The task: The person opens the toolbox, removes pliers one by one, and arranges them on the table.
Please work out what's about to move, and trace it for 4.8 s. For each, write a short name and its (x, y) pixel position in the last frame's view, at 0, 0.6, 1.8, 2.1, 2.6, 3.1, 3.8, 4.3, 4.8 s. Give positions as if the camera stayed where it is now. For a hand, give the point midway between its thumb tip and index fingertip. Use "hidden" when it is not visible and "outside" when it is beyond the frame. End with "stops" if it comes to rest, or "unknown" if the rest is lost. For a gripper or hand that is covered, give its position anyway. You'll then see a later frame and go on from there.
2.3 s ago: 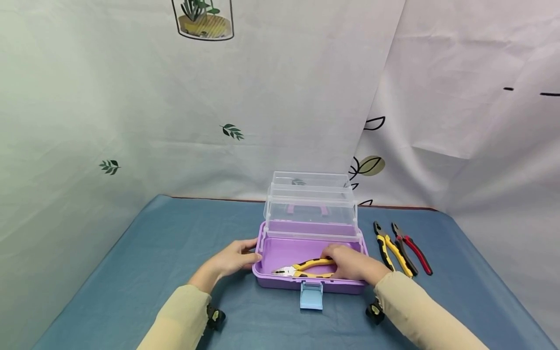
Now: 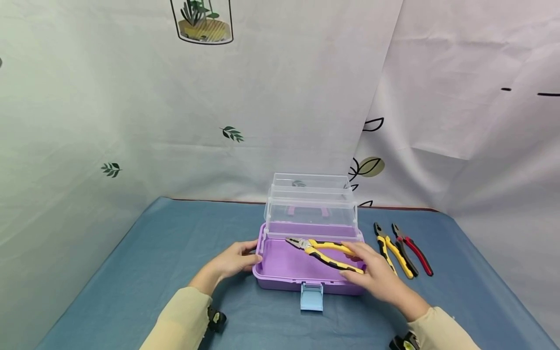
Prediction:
yellow and black pliers: (322, 251) (334, 247) (356, 244) (364, 242) (372, 240) (381, 238) (393, 237) (401, 237) (410, 237)
right hand: (338, 261) (349, 258) (371, 255) (380, 255) (388, 254) (396, 254) (406, 252) (414, 253) (422, 253)

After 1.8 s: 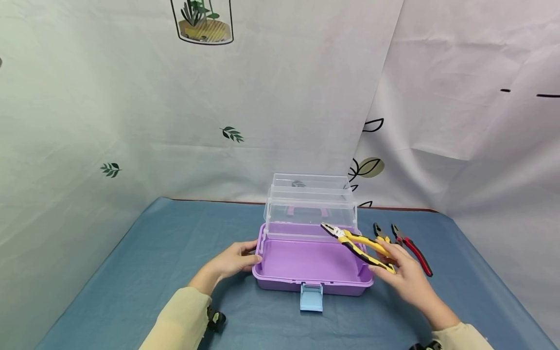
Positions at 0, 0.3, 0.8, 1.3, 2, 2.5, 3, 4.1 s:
yellow and black pliers: (355, 244) (363, 242) (372, 241) (381, 238) (392, 237) (400, 238) (409, 238) (426, 240)
right hand: (371, 256) (379, 255) (388, 255) (396, 254) (405, 253) (413, 254) (421, 254) (440, 255)

